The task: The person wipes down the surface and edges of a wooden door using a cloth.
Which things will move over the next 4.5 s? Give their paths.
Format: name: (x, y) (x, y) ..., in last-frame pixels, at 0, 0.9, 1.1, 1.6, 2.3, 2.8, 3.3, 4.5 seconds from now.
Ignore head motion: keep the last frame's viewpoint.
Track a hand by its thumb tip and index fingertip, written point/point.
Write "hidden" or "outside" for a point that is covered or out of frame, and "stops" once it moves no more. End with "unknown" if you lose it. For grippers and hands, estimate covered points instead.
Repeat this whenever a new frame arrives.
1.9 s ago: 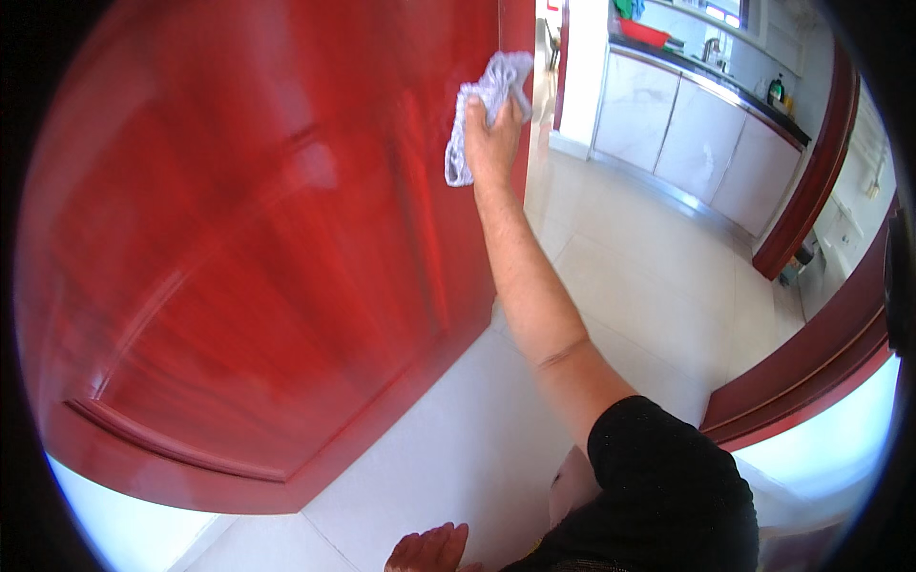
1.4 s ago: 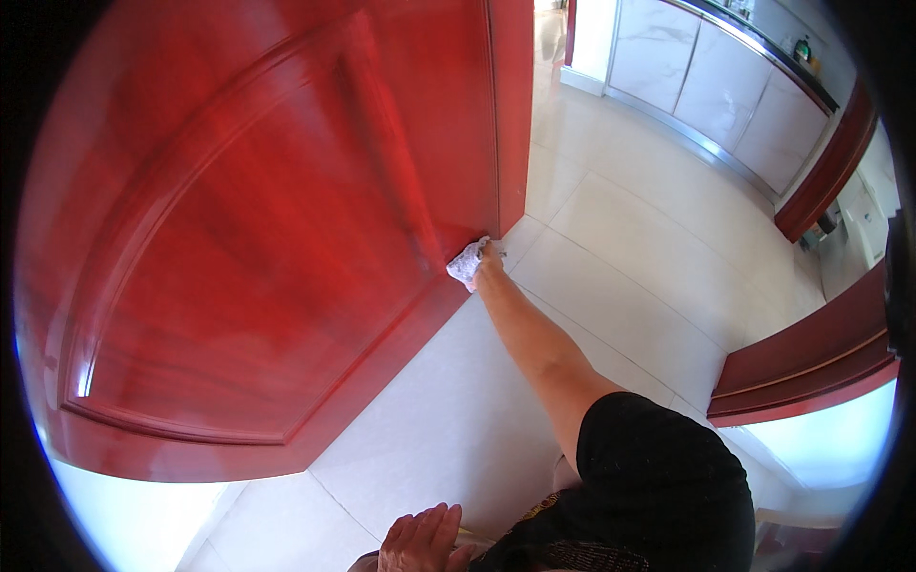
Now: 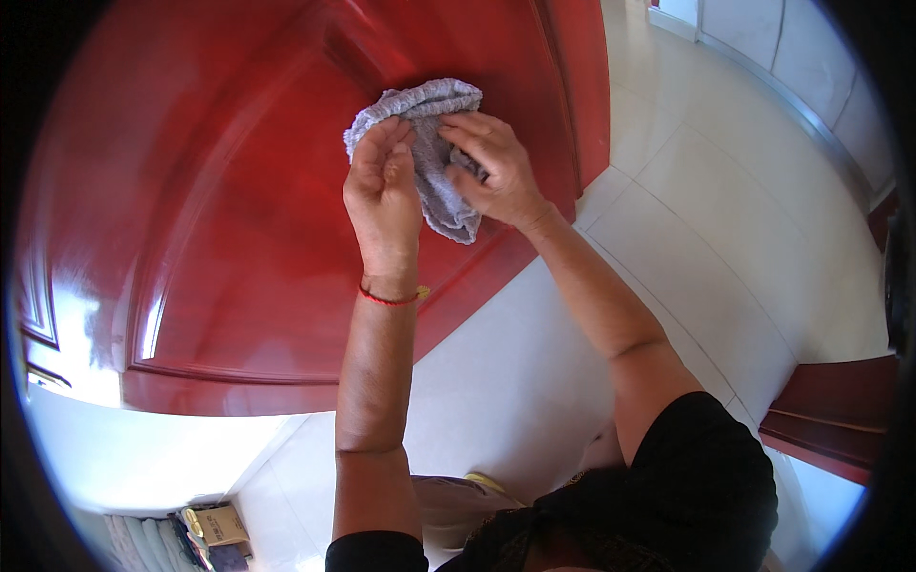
light grey cloth: (426, 150) (437, 147) (423, 147) (425, 137) (387, 159) (165, 339) (230, 137) (200, 404)
left hand: (403, 142)/(399, 120) (437, 174)/(434, 147) (417, 205)/(407, 183) (456, 136)/(447, 119) (436, 193)/(445, 138) (179, 311)/(133, 343) (320, 111)/(244, 81) (191, 391)/(180, 414)
right hand: (449, 173)/(446, 130) (524, 124)/(476, 128) (501, 87)/(447, 100) (547, 51)/(522, 60) (679, 67)/(633, 38) (715, 65)/(684, 37) (792, 99)/(778, 72) (809, 131)/(803, 96)

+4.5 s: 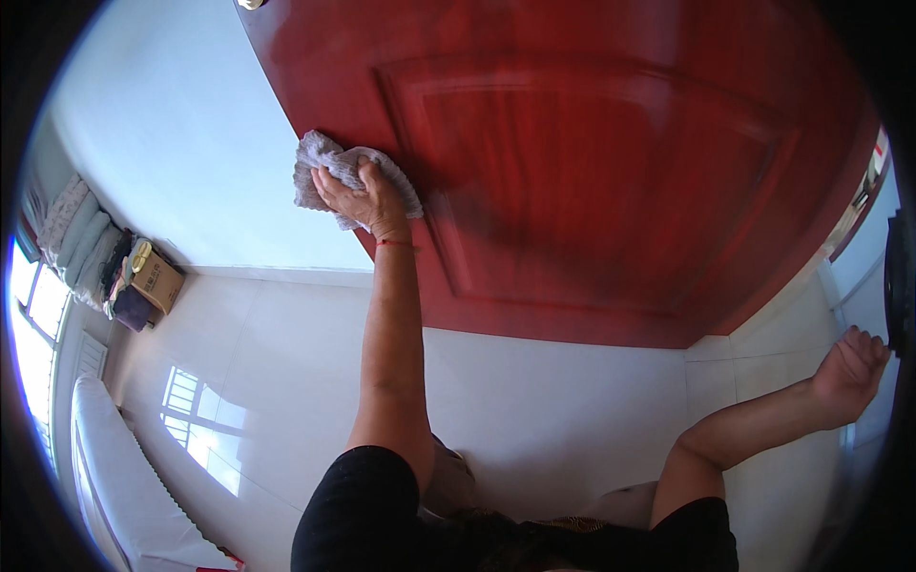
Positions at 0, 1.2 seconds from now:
light grey cloth: (352, 180) (441, 153)
left hand: (363, 162)/(317, 165) (503, 162)/(445, 129)

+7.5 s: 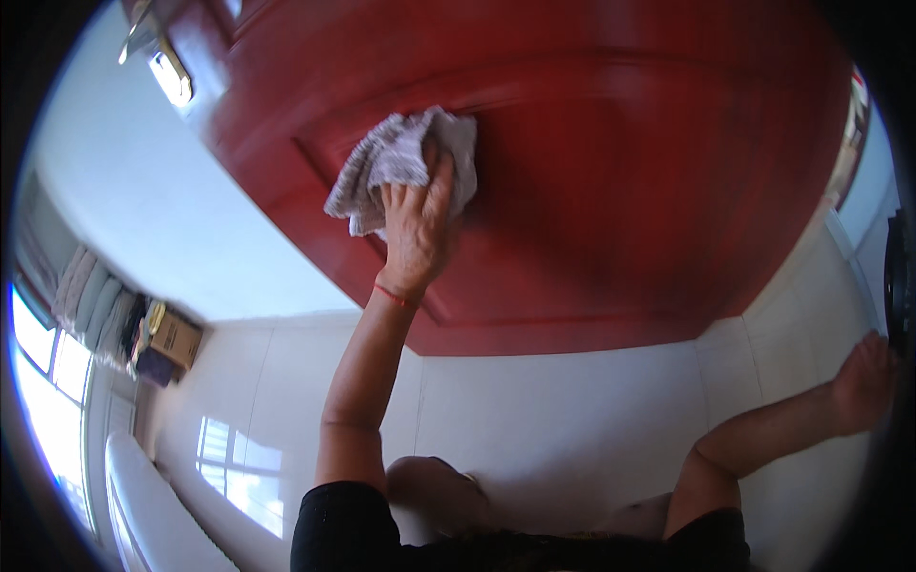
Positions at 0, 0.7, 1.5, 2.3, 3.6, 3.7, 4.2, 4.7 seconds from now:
light grey cloth: (404, 169) (294, 117) (252, 128) (315, 124) (601, 71) (533, 31) (210, 139) (304, 199)
left hand: (434, 210)/(435, 155) (322, 88)/(267, 74) (275, 104)/(225, 89) (359, 148)/(334, 98) (614, 134)/(657, 92) (558, 98)/(594, 30) (215, 119)/(183, 119) (345, 211)/(300, 183)

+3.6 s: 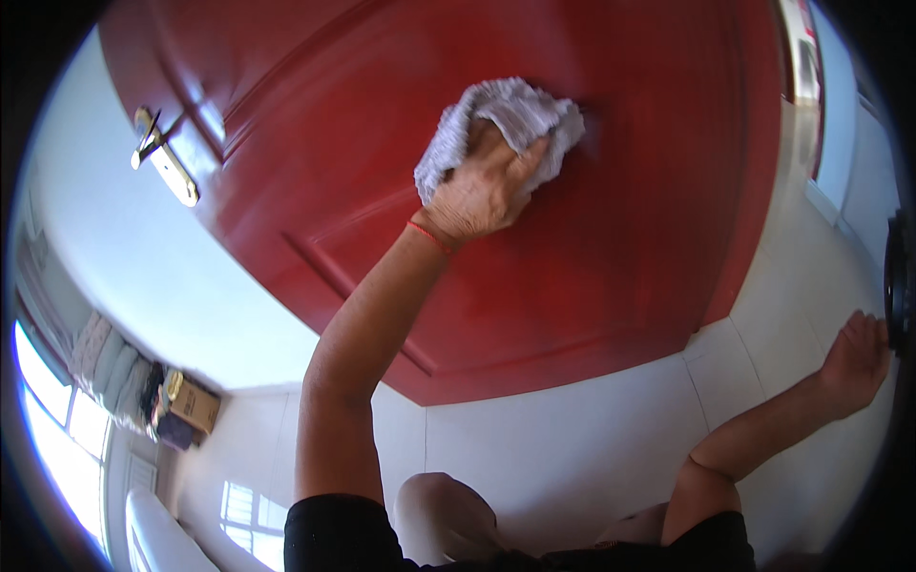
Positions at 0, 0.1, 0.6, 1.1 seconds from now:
light grey cloth: (497, 139) (436, 122) (222, 229) (301, 275)
left hand: (522, 188)/(546, 142) (471, 170)/(478, 109) (224, 214)/(198, 212) (333, 282)/(296, 262)
right hand: (883, 347)/(886, 325) (882, 350)/(887, 323) (848, 292)/(857, 260) (824, 284)/(824, 246)

